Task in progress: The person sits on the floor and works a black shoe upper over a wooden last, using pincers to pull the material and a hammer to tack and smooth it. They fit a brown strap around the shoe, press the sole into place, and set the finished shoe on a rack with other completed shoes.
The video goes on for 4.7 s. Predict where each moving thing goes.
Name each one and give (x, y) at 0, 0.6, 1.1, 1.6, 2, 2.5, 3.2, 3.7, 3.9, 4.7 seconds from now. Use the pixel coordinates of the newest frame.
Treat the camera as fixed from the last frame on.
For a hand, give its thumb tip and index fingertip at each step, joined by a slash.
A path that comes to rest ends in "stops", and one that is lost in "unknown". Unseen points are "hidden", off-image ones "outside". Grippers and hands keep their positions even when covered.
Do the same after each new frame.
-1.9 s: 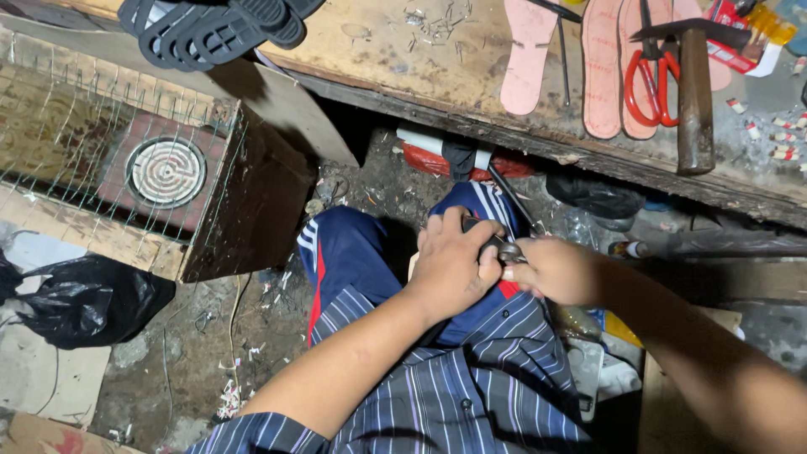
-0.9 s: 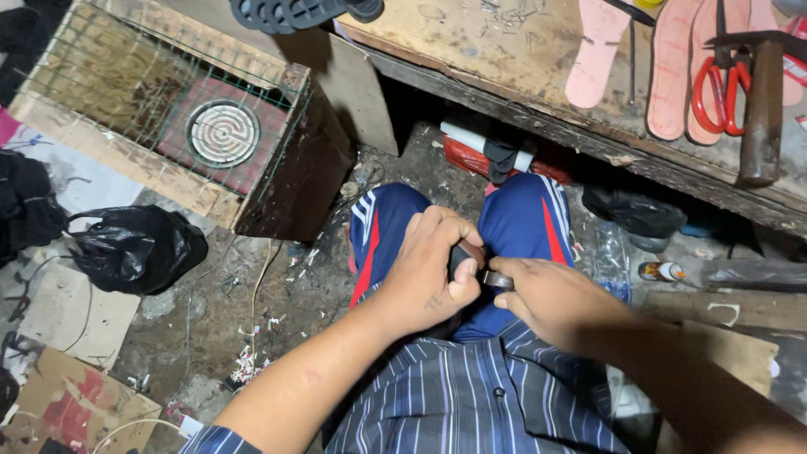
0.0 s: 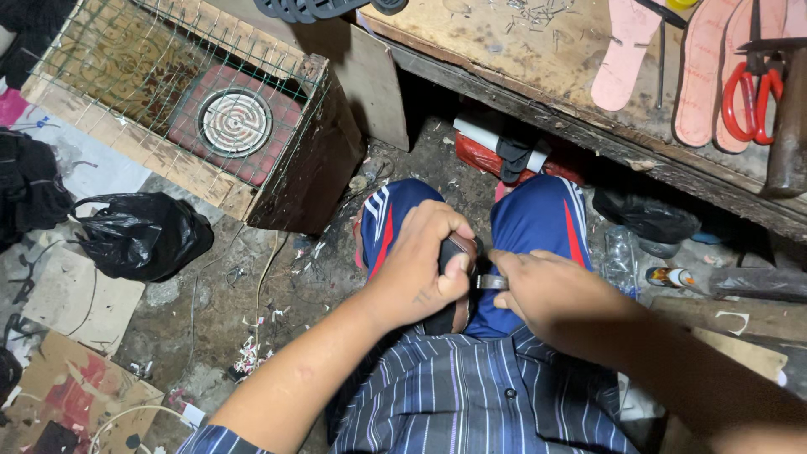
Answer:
black shoe on wooden last: (454, 267) (461, 273) (459, 270) (501, 249) (503, 223) (486, 209) (473, 213) (468, 212) (467, 211) (457, 215)
metal pincers: (493, 282) (505, 278) (488, 278) (551, 320) stops
wooden-handled hammer: (791, 111) (791, 111) (791, 111) (791, 111) outside (647, 214) (675, 208) (603, 223) (595, 223) (567, 224)
left hand: (460, 263)/(462, 232) (475, 281)/(476, 245) (466, 267)/(466, 235) (511, 286)/(526, 221) (534, 234)/(555, 197) (528, 238)/(538, 172) (514, 245)/(525, 186) (520, 242)/(523, 180) (517, 242)/(519, 181) (516, 242)/(507, 163)
right hand: (493, 305)/(493, 257) (502, 305)/(523, 286) (493, 309)/(490, 275) (652, 237)/(673, 214) outside (629, 251)/(614, 257) (634, 254)/(637, 254) (609, 277)/(616, 260) (661, 287)/(658, 273) (578, 268)/(595, 261)

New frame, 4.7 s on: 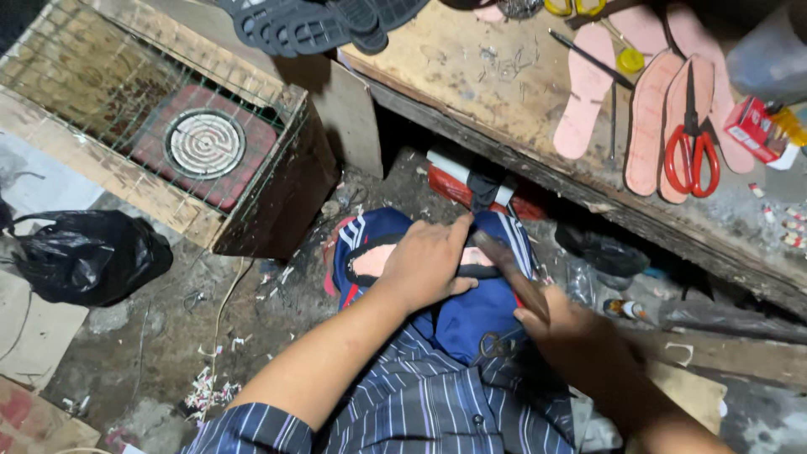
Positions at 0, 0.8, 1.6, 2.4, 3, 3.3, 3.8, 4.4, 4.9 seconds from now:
black shoe on wooden last: (422, 259) (451, 255) (414, 273) (348, 301) (351, 285) (419, 266) (382, 295) (427, 391) (433, 441)
wooden-handled hammer: (517, 277) (597, 249) (557, 313) (470, 317) (482, 306) (503, 273) (530, 259) (620, 190) (620, 190)
left hand: (476, 286)/(469, 214) (488, 277)/(491, 223) (429, 299)/(410, 235) (306, 256)/(375, 255) (283, 216)/(326, 223) (338, 222)/(361, 224) (328, 215)/(350, 234) (424, 434)/(454, 385) outside/(442, 453)
right hand: (530, 312)/(545, 305) (602, 322)/(619, 268) (546, 359)/(565, 290) (488, 376)/(482, 330) (484, 342)/(480, 318) (510, 324)/(504, 309) (521, 302)/(536, 296) (518, 320)/(484, 306) (393, 412)/(410, 407)

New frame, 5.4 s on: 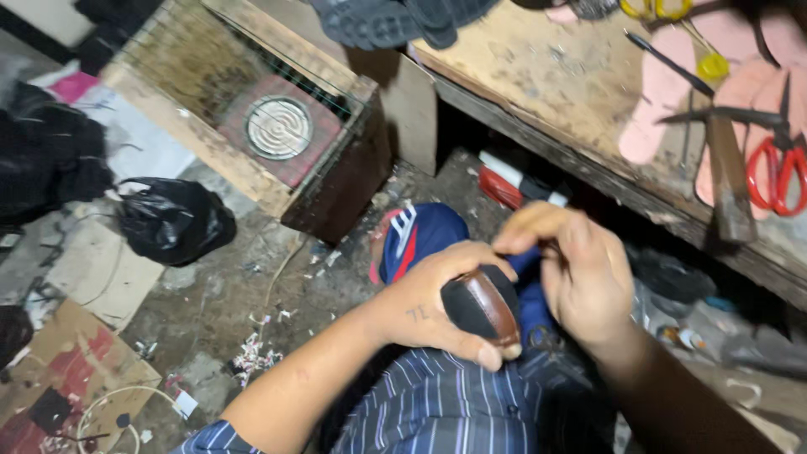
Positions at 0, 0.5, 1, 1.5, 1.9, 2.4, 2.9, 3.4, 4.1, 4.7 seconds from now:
black shoe on wooden last: (482, 309) (453, 282) (423, 235) (500, 240) (522, 234) (523, 226) (515, 234) (520, 228) (521, 222) (511, 225)
wooden-handled hammer: (728, 166) (728, 166) (728, 166) (728, 166) (737, 148) (633, 254) (590, 221) (627, 253) (613, 247) (606, 213)
left hand: (490, 366)/(500, 295) (444, 282)/(463, 249) (347, 175)/(385, 173) (460, 238)/(448, 226) (507, 261)/(504, 217) (512, 252)/(511, 208) (509, 258)/(508, 206) (513, 253)/(504, 217) (520, 241)/(509, 210) (521, 254)/(513, 203)
right hand: (574, 228)/(520, 255) (467, 321)/(484, 276) (464, 294)/(482, 223) (568, 263)/(590, 231) (719, 199)/(766, 174) (613, 278)/(619, 259) (576, 250)/(596, 252) (608, 280)/(615, 268) (594, 279)/(604, 278) (595, 245)/(604, 239)

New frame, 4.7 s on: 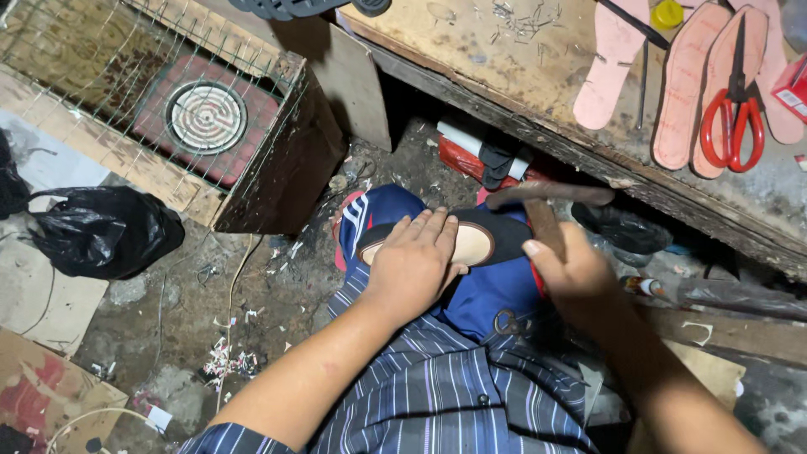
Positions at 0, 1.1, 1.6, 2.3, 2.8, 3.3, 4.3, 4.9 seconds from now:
black shoe on wooden last: (451, 240) (465, 237) (458, 243) (453, 238) (463, 219) (481, 224) (467, 230) (460, 236)
wooden-handled hammer: (545, 224) (599, 257) (572, 250) (549, 282) (623, 258) (630, 253) (607, 258) (554, 255)
left hand: (465, 269)/(451, 216) (475, 255)/(446, 225) (472, 268)/(452, 218) (467, 228)/(444, 218) (471, 176)/(444, 190) (482, 193)/(449, 185) (457, 279)/(478, 203) (459, 280)/(468, 203)
right hand: (540, 251)/(550, 239) (582, 267)/(594, 252) (562, 275)/(575, 251) (547, 298)/(549, 257) (612, 277)/(626, 238) (614, 272)/(624, 235) (588, 284)/(610, 238) (541, 286)/(545, 254)

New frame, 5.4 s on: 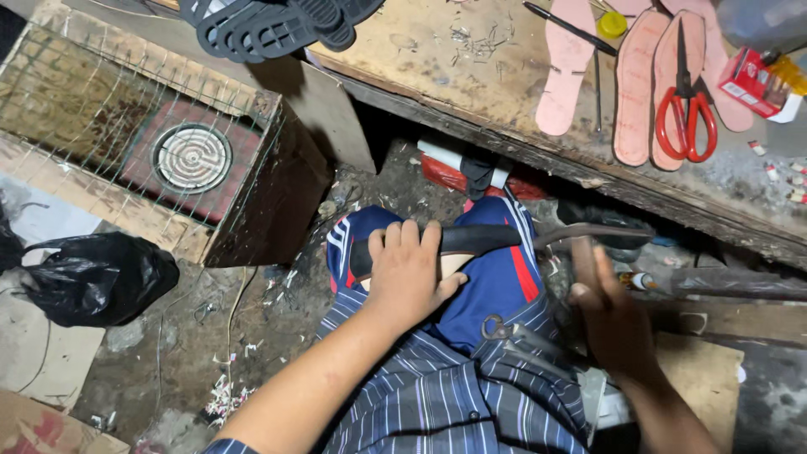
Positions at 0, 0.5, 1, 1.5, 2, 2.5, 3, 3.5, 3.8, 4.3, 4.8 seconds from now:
black shoe on wooden last: (439, 246) (463, 225) (358, 258) (282, 247) (277, 256) (276, 269) (284, 291) (286, 300) (283, 272) (275, 262) (299, 259)
metal pincers: (527, 343) (527, 343) (527, 343) (527, 343) (527, 343) (533, 285) (406, 314) (420, 322) (409, 297) (472, 245) (541, 101)
wooden-handled hammer: (585, 262) (628, 249) (542, 243) (581, 168) hidden hidden hidden hidden hidden hidden (709, 138)
left hand: (459, 281)/(436, 221) (470, 256)/(455, 214) (388, 275)/(368, 234) (240, 217)/(235, 204) (207, 222)/(225, 190) (245, 225)/(293, 201) (274, 244)/(341, 236) (313, 276)/(352, 252) (325, 244)/(342, 229) (258, 211)/(278, 196) (301, 238)/(286, 196)
right hand: (580, 288)/(602, 247) (625, 280)/(662, 214) (525, 279)/(537, 209) (554, 216)/(566, 179) unknown

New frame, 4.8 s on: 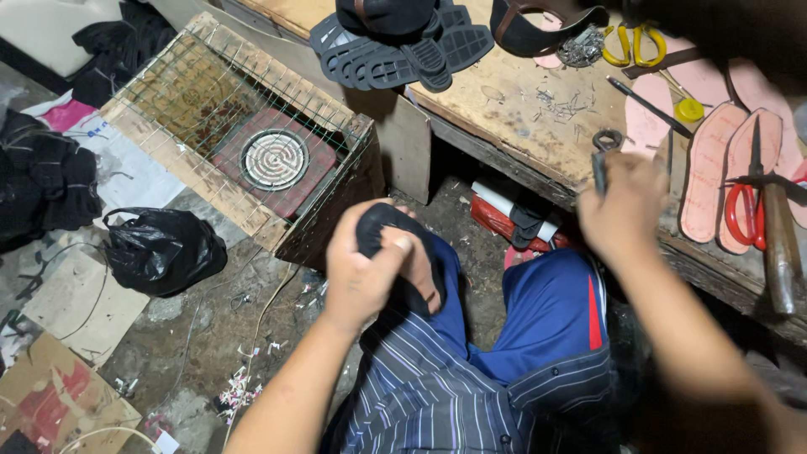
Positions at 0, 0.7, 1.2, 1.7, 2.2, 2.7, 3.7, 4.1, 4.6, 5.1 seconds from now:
black shoe on wooden last: (403, 259) (420, 309) (430, 286) (451, 194) (468, 208) (500, 267) stops
wooden-handled hammer: (779, 237) (779, 237) (779, 237) (779, 237) (779, 237) (779, 237) (779, 237) (779, 237) (776, 217) (678, 193)
brown leather strap: (663, 63) (663, 63) (663, 63) (681, 43) (734, 75) (484, 244) (553, 314) (446, 254) (472, 280) (474, 266)
left hand: (397, 244)/(391, 207) (406, 233)/(409, 223) (424, 226)/(418, 220) (440, 192)/(432, 189) (449, 195)/(437, 176) (531, 276)/(538, 277) (567, 294)/(566, 254) (433, 181)/(446, 191) (437, 231)/(449, 233) (490, 261)/(495, 263)
right hand: (583, 198)/(602, 175) (445, 380)/(428, 321) (569, 235)/(563, 223) (636, 42)/(640, 36) (746, 75)/(739, 78) (627, 267)/(632, 245) (573, 274)/(561, 261) (546, 335)/(547, 340) (776, 240)/outside (733, 197)/(743, 193)

